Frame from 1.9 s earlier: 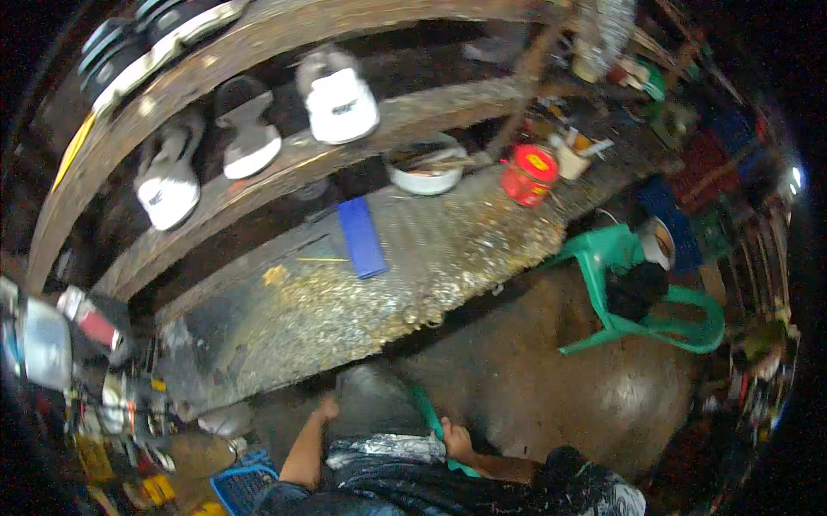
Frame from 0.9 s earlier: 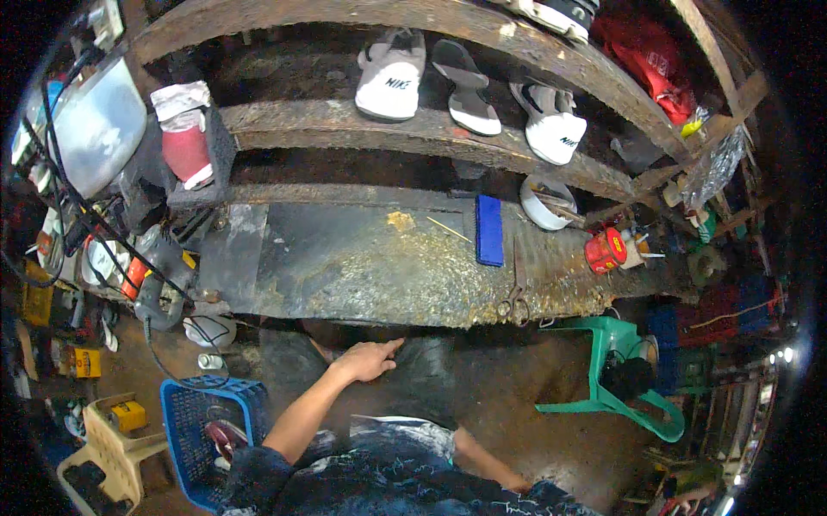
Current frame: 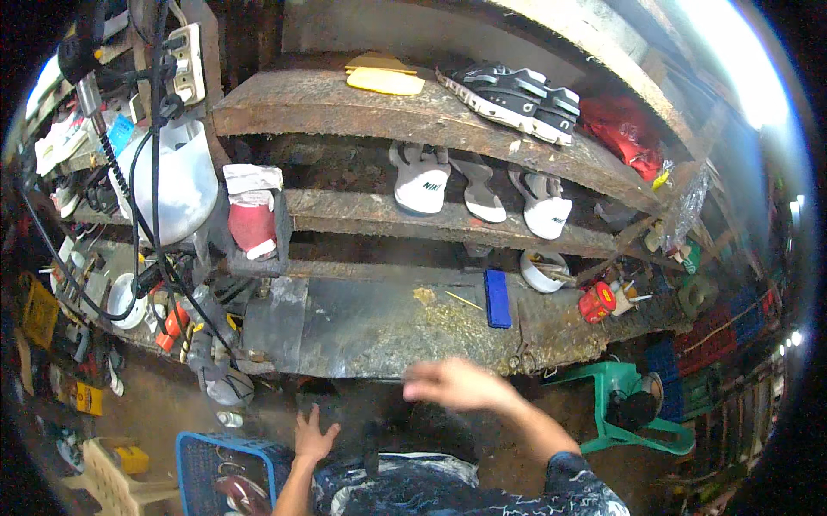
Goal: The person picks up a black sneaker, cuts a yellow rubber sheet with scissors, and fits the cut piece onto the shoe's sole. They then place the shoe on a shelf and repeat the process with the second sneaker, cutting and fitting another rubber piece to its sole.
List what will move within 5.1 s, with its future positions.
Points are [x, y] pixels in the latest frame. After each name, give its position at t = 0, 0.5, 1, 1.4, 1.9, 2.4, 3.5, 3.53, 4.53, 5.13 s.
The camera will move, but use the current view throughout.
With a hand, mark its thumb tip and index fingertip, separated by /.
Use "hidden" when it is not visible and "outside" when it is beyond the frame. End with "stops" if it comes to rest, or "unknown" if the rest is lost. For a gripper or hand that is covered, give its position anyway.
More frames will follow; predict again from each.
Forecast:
black sneaker with white sole: [507, 104] [493, 88] [508, 188] [379, 340] [363, 354] [361, 362] [381, 362] [382, 362] [404, 407] [409, 399]
left hand: [339, 427]/[308, 406] [403, 424]/[403, 408] [383, 408]/[377, 380] [326, 362]/[296, 302] [311, 347]/[294, 317] [335, 353]/[296, 317] [322, 352]/[313, 348] [322, 353]/[313, 348] [377, 433]/[346, 385] [361, 430]/[358, 414]
right hand: [413, 392]/[419, 381] [475, 92]/[521, 66] [567, 287]/[567, 254] [449, 378]/[408, 373] [437, 376]/[400, 374] [446, 378]/[405, 377] [455, 388]/[429, 355] [455, 387]/[428, 356] [425, 382]/[393, 372] [451, 368]/[425, 342]

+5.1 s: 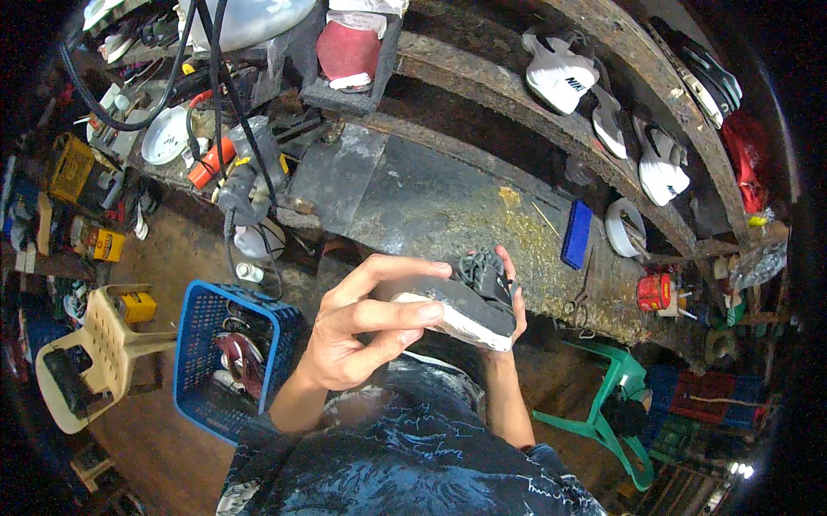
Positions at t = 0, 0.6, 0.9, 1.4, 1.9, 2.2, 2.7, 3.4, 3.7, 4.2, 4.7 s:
black sneaker with white sole: [459, 304] [467, 285] [465, 286] [377, 237] [387, 248] [387, 248] [385, 239] [427, 224] [427, 228] [471, 195] [538, 130]
left hand: [416, 332]/[431, 314] [402, 307]/[398, 220] [408, 308]/[407, 228] [330, 232]/[336, 192] [338, 184]/[367, 173] [339, 186]/[361, 174] [339, 190]/[361, 172] [343, 191]/[352, 145] [380, 202]/[388, 160] [403, 303]/[416, 288] [410, 292]/[417, 281]
right hand: [519, 288]/[496, 248] [536, 301]/[541, 248] [529, 299]/[536, 249] [478, 281]/[426, 288] [426, 352]/[448, 272] [434, 334]/[446, 274] [432, 313]/[448, 270] [450, 309]/[467, 281] [424, 312]/[453, 283] [457, 287]/[494, 268] [510, 271]/[577, 251]

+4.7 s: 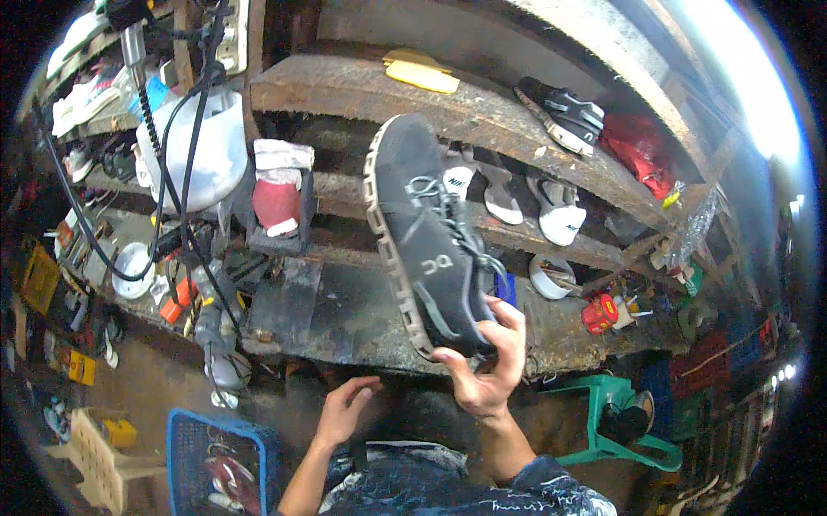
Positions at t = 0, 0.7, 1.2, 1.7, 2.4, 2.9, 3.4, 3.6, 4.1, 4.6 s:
black sneaker with white sole: [426, 239] [510, 86] [507, 84] [509, 87] [514, 98] [514, 98] [514, 98] hidden hidden hidden
yellow rubber heel piece: [421, 77] [421, 77] [421, 77] [421, 77] [448, 114] [363, 359] [370, 367] stops
yellow rubber heel piece: [421, 74] [421, 74] [421, 74] [421, 74] [452, 114] [363, 375] [372, 368] [369, 370] [371, 370] [418, 342]
left hand: [370, 391]/[374, 381] [335, 368]/[317, 350] [362, 382]/[348, 372] [392, 405]/[384, 395] [375, 396]/[406, 380] [320, 360]/[352, 323] [329, 361]/[359, 325] [322, 360]/[357, 325] [325, 357]/[368, 328] [322, 356]/[360, 329]
right hand: [430, 351]/[475, 320] [487, 83]/[535, 61] [487, 87]/[539, 75] [483, 83]/[524, 72] [471, 167]/[469, 148] [361, 408]/[371, 365] [366, 405]/[380, 362] [363, 409]/[376, 364] [370, 408]/[381, 365] [436, 368]/[420, 339]

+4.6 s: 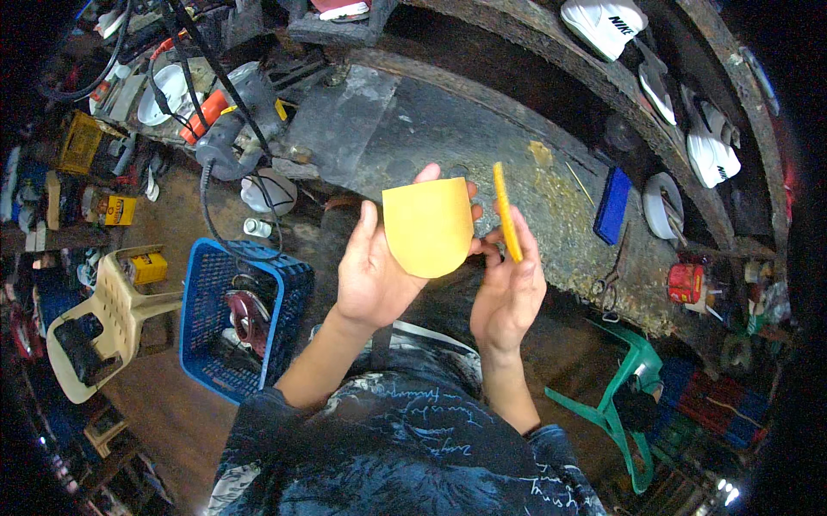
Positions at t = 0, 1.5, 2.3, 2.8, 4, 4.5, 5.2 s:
yellow rubber heel piece: [428, 227] [443, 251] [416, 207] [423, 194] [422, 218] [426, 222] [430, 233]
yellow rubber heel piece: [507, 213] [487, 192] stops
large metal scissors: [612, 279] [612, 279] [618, 280] [566, 309] [473, 257] [477, 267] [481, 267]
left hand: [363, 194]/[431, 169] [443, 262]/[448, 238] [418, 204]/[423, 187] [439, 202]/[434, 177] [449, 231]/[448, 211] [451, 233]/[449, 213] [456, 248]/[452, 225]
right hand: [520, 261]/[510, 209] [547, 234]/[545, 230] [617, 292]/[615, 295] [535, 364]/[523, 336] [450, 341]/[465, 296] [448, 346]/[458, 298] [459, 349]/[466, 300]

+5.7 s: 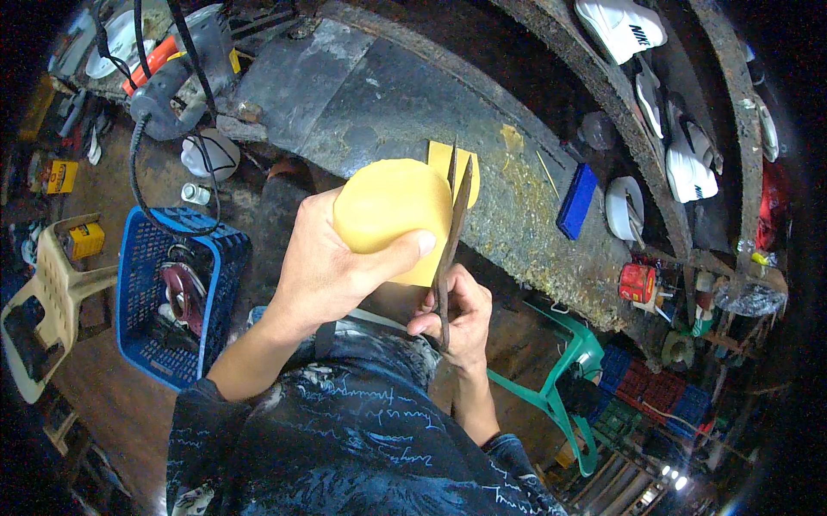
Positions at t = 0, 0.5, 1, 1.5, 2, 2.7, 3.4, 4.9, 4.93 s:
yellow rubber heel piece: [395, 219] [401, 233] [400, 238] [404, 237] [410, 240] [417, 247] [421, 254] [410, 265] [411, 265]
large metal scissors: [447, 252] [454, 254] [454, 254] [458, 256] [459, 260] [465, 268] [464, 274] [457, 280] [458, 280]
left hand: [424, 238]/[418, 209] [424, 221]/[428, 213] [422, 228]/[419, 224] [428, 230]/[422, 233] [435, 237]/[428, 235] [444, 247]/[425, 243] [445, 256]/[425, 248] [431, 274]/[399, 266] [431, 275]/[398, 266]
right hand: [397, 335]/[425, 297] [429, 350]/[427, 284] [425, 350]/[430, 281] [415, 342]/[435, 293] [421, 314]/[447, 308] [434, 345]/[448, 312] [427, 324]/[447, 317] [432, 330]/[455, 329] [433, 331]/[454, 329]

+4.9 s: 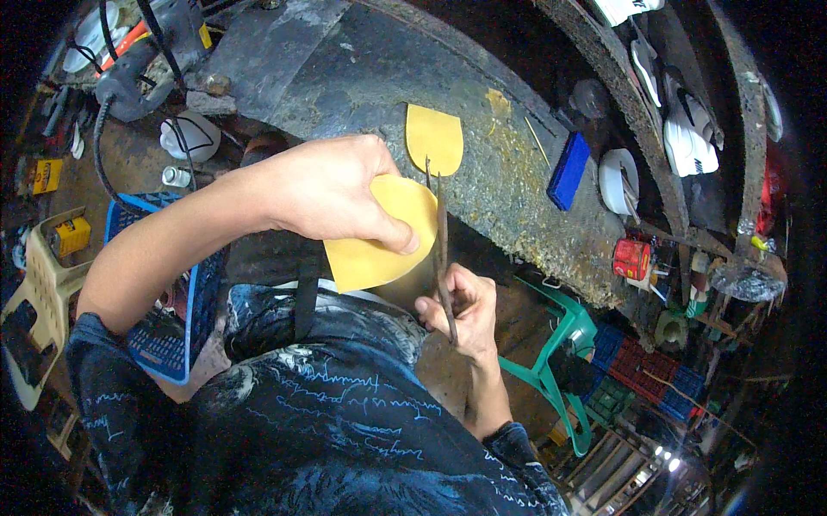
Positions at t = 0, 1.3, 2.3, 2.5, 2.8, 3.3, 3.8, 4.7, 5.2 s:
yellow rubber heel piece: [386, 233] [385, 185] [378, 188] [376, 182] [379, 185] [381, 184] [381, 189] [383, 193] [382, 201]
large metal scissors: [442, 252] [441, 233] [435, 231] [433, 230] [432, 231] [437, 235] [434, 239] stops
left hand: [408, 244]/[373, 236] [417, 201]/[419, 176] [413, 188]/[408, 176] [408, 188]/[402, 177] [409, 191]/[400, 183] [413, 192]/[395, 188] [407, 206]/[386, 196] [409, 215]/[381, 199] [407, 222]/[379, 204]
right hand: [415, 307]/[439, 304] [414, 280]/[432, 284] [401, 281]/[420, 288] [403, 279]/[421, 287] [395, 288]/[427, 290] [405, 287]/[430, 293] [399, 293]/[432, 296] [401, 291]/[432, 299] [397, 299]/[430, 299]

